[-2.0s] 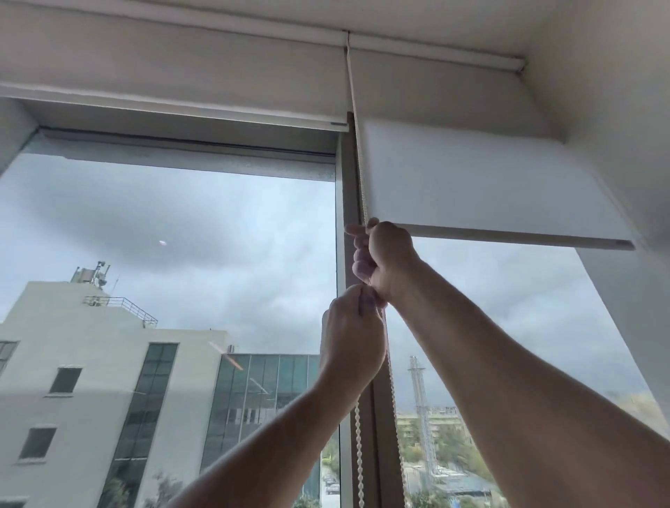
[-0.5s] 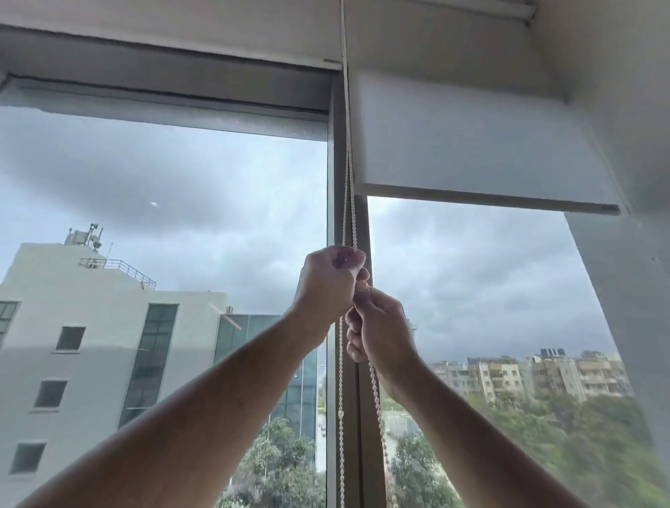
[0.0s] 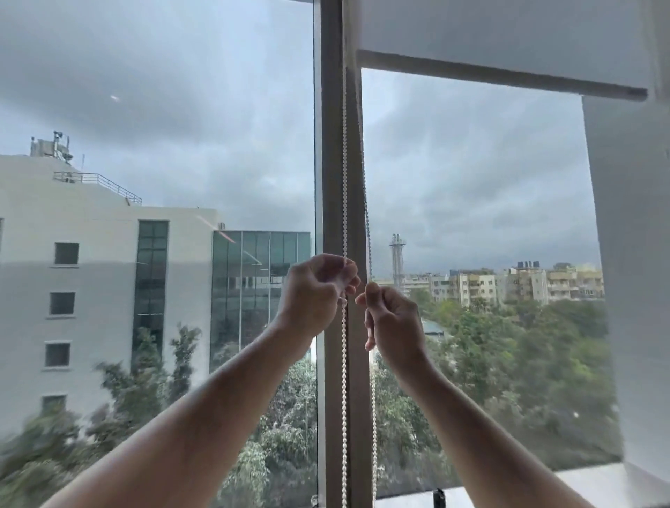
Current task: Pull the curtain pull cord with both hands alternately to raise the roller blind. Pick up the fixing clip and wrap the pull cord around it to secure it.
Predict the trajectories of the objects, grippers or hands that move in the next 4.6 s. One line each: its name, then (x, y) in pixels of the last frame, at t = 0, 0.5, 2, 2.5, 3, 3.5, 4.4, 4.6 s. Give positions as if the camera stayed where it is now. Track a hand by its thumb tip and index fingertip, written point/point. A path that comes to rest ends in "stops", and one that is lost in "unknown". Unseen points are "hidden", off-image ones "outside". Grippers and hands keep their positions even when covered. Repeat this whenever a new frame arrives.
white beaded pull cord: (345, 314) (345, 395) outside outside outside outside outside outside
black cord clip body: (440, 499) hidden (441, 505) outside outside outside outside outside
left hand: (352, 271)/(356, 271) (352, 367)/(354, 364) outside outside outside outside outside outside
right hand: (369, 284)/(357, 306) (358, 366)/(347, 378) outside/(438, 503) outside outside outside outside outside

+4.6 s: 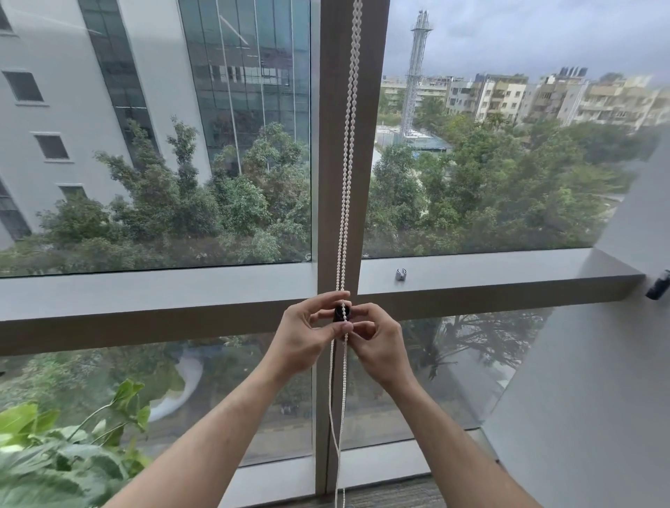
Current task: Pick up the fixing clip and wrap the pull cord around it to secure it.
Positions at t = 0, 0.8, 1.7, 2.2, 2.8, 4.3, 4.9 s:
black cord clip body: (342, 313) (344, 300) (343, 302) (344, 299) (346, 302) (345, 309) (343, 309)
small silver clip insert: (401, 275) (401, 275) (391, 280) (365, 285) (362, 296) (345, 301) (340, 303)
left hand: (352, 326)/(350, 293) (354, 314)/(351, 281) (354, 314)/(350, 284) (356, 311)/(350, 282) (359, 314)/(352, 286) (356, 323)/(357, 290) (354, 323)/(355, 293)
right hand: (338, 328)/(343, 313) (394, 281)/(408, 272) (380, 281)/(391, 279) (356, 295)/(361, 286) (357, 304)/(357, 287) (358, 300)/(343, 284) (358, 297)/(339, 285)

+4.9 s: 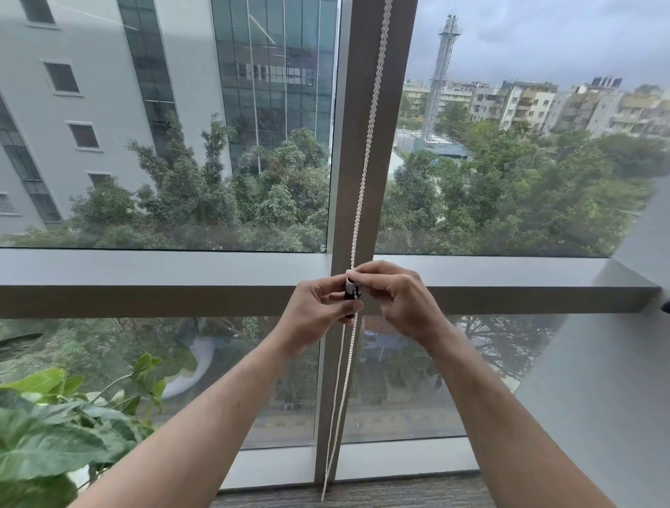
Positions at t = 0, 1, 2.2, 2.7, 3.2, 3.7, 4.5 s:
white beaded pull cord: (353, 260) (351, 258) (350, 263) (353, 266) (354, 268) (342, 272) (349, 292)
black cord clip body: (353, 292) (349, 291) (347, 301) (345, 306) (356, 305) (366, 304) (370, 339)
small silver clip insert: (351, 286) (347, 285) (346, 297) (343, 301) (347, 303) (350, 304) (350, 333)
left hand: (362, 306)/(365, 279) (356, 305)/(361, 279) (355, 315)/(360, 286) (353, 320)/(355, 290) (350, 316)/(357, 292) (341, 315)/(346, 296) (337, 331)/(348, 318)
right hand: (367, 283)/(350, 270) (363, 285)/(347, 272) (345, 291)/(353, 275) (342, 298)/(335, 302) (339, 304)/(343, 300) (335, 307)/(355, 293) (340, 343)/(349, 331)

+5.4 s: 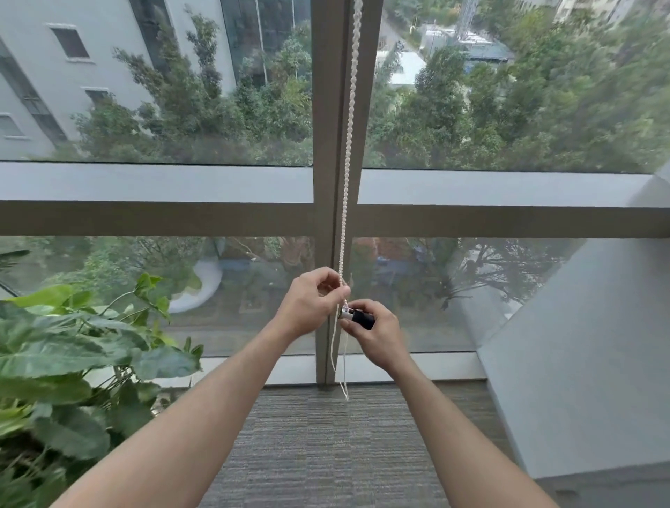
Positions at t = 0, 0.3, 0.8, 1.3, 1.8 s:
white beaded pull cord: (342, 246) (339, 265) (326, 308) (321, 334) (320, 353)
black cord clip body: (362, 318) (363, 339) (353, 370) (345, 393) (339, 412)
small silver clip insert: (348, 312) (348, 336) (342, 367) (338, 388) (332, 406)
left hand: (348, 288)/(345, 291) (344, 310)/(342, 310) (332, 344)/(332, 345) (326, 368)/(325, 369) (325, 394)/(324, 393)
right hand: (340, 322)/(344, 311) (342, 345)/(346, 333) (338, 374)/(341, 365) (332, 395)/(336, 388) (329, 412)/(332, 406)

